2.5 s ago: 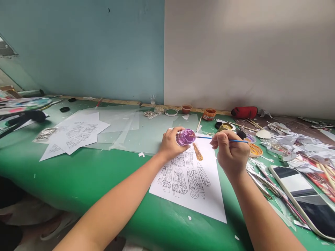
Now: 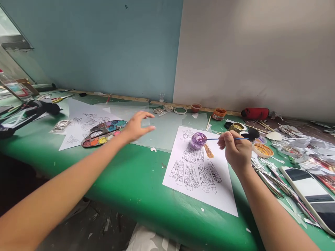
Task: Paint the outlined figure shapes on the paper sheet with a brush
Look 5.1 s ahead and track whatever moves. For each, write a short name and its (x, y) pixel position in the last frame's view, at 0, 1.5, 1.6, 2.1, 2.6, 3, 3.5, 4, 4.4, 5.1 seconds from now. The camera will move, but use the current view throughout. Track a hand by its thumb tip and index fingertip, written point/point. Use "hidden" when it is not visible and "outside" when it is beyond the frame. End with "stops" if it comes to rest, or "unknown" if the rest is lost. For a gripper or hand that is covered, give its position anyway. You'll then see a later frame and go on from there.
purple paint jar: (198, 141) (218, 128) (219, 129) (219, 134) stops
blue paintbrush: (225, 139) (239, 132) stops
oval paint palette: (105, 133) (105, 133) (105, 133) (105, 133) (104, 133) (104, 133) (103, 132) (102, 133) (128, 163) (157, 162)
outlined figure sheet with one orange shape: (199, 169) (192, 183) (193, 183) (194, 182) (194, 184) (209, 180) (198, 182) (199, 180) (188, 140) (179, 133)
left hand: (154, 128)/(153, 118) (219, 137)/(212, 117) (220, 139)/(214, 118) (144, 128)/(139, 112) (90, 136)/(82, 138) unknown
right hand: (226, 131)/(219, 143) (208, 197)/(205, 198) (211, 196)/(206, 197) (205, 194)/(203, 192) (203, 197)/(202, 193) (215, 203)/(201, 197) (183, 212)/(184, 195) (205, 209)/(181, 189) (193, 165)/(173, 151) (195, 140)/(186, 134)

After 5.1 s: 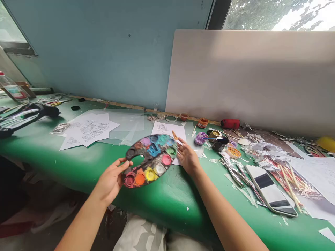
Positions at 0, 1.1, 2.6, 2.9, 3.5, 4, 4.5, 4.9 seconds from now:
blue paintbrush: (214, 138) (214, 138) (228, 134) (224, 134) (227, 134) (224, 135) (225, 135) (231, 132)
oval paint palette: (150, 160) (167, 172) stops
left hand: (131, 163)/(127, 160) (158, 117)/(158, 129) (204, 144)/(202, 127) (203, 145)/(202, 127) (204, 145)/(203, 127) (200, 141)/(210, 129) (202, 143)/(207, 127) (198, 140)/(201, 121)
right hand: (181, 143)/(175, 139) (210, 138)/(214, 140) (226, 132)/(223, 131) (223, 133)/(220, 132) (226, 128)/(221, 133) (221, 129)/(218, 137) (224, 128)/(219, 135) (236, 125)/(229, 131)

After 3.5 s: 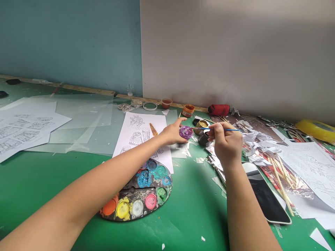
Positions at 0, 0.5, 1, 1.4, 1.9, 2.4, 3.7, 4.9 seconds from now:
blue paintbrush: (216, 130) (212, 132) (214, 130) (221, 129) (179, 150) (147, 220) (147, 235) (140, 247)
left hand: (187, 143)/(186, 120) (182, 139)/(194, 123) (184, 141)/(190, 119) (179, 137)/(184, 111) (123, 115)/(124, 118) (128, 120)/(127, 124) (102, 199)/(94, 165) (109, 216)/(103, 171)
right hand: (216, 122)/(209, 129) (209, 125)/(204, 134) (213, 122)/(205, 131) (230, 119)/(220, 127) (185, 131)/(185, 147) (160, 199)/(155, 220) (146, 212)/(143, 227) (140, 226)/(140, 242)

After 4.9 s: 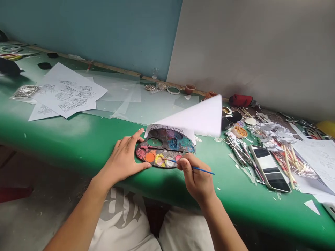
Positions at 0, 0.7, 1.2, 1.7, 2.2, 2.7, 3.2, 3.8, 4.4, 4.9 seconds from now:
blue paintbrush: (188, 165) (188, 170) (191, 169) (185, 168) (185, 164) (186, 162) (181, 162) (182, 163) (188, 159) (186, 159)
outlined figure sheet with one orange shape: (186, 122) (186, 122) (175, 110) (174, 107) (174, 109) (173, 107) (172, 108) (172, 108) (173, 110) (172, 107)
left hand: (147, 162)/(143, 130) (155, 132)/(157, 110) (170, 101)/(169, 100) (162, 106)/(161, 95) stops
right hand: (183, 159)/(179, 171) (182, 162)/(177, 174) (182, 162)/(177, 172) (178, 160)/(174, 171) (179, 157)/(173, 168) (177, 153)/(174, 167) (176, 153)/(173, 166) (176, 152)/(174, 166) stops

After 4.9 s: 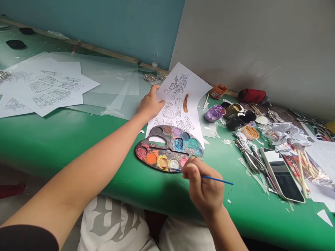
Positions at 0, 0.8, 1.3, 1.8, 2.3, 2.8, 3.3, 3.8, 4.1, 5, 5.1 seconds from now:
blue paintbrush: (199, 176) (200, 172) (201, 173) (199, 173) (198, 174) (196, 173) (204, 173) (208, 173) (214, 167) (279, 128) (275, 126)
right hand: (187, 163)/(183, 178) (190, 161)/(184, 176) (190, 165)/(187, 170) (191, 168)/(188, 174) (189, 169)/(186, 178) (187, 165)/(183, 176) (192, 164)/(188, 177) (201, 163)/(193, 176) (219, 158)/(208, 167) (275, 115)/(265, 123) (268, 116)/(261, 122)

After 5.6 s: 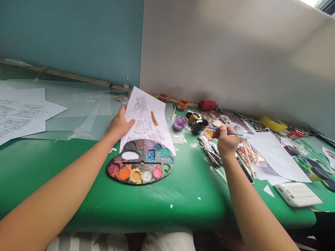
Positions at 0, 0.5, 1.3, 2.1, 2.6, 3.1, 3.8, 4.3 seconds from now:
blue paintbrush: (226, 132) (208, 155) (166, 183) (163, 179) (161, 184) (160, 187) (165, 183) (165, 180)
outlined figure sheet with one orange shape: (146, 119) (149, 120) (148, 121) (150, 126) (150, 125) stops
right hand: (221, 123)/(218, 129) (216, 147)/(205, 155) (161, 173)/(156, 188) (153, 169)/(152, 185) (152, 173)/(152, 189) (154, 173)/(152, 189) (158, 173)/(154, 189) (158, 171)/(156, 188)

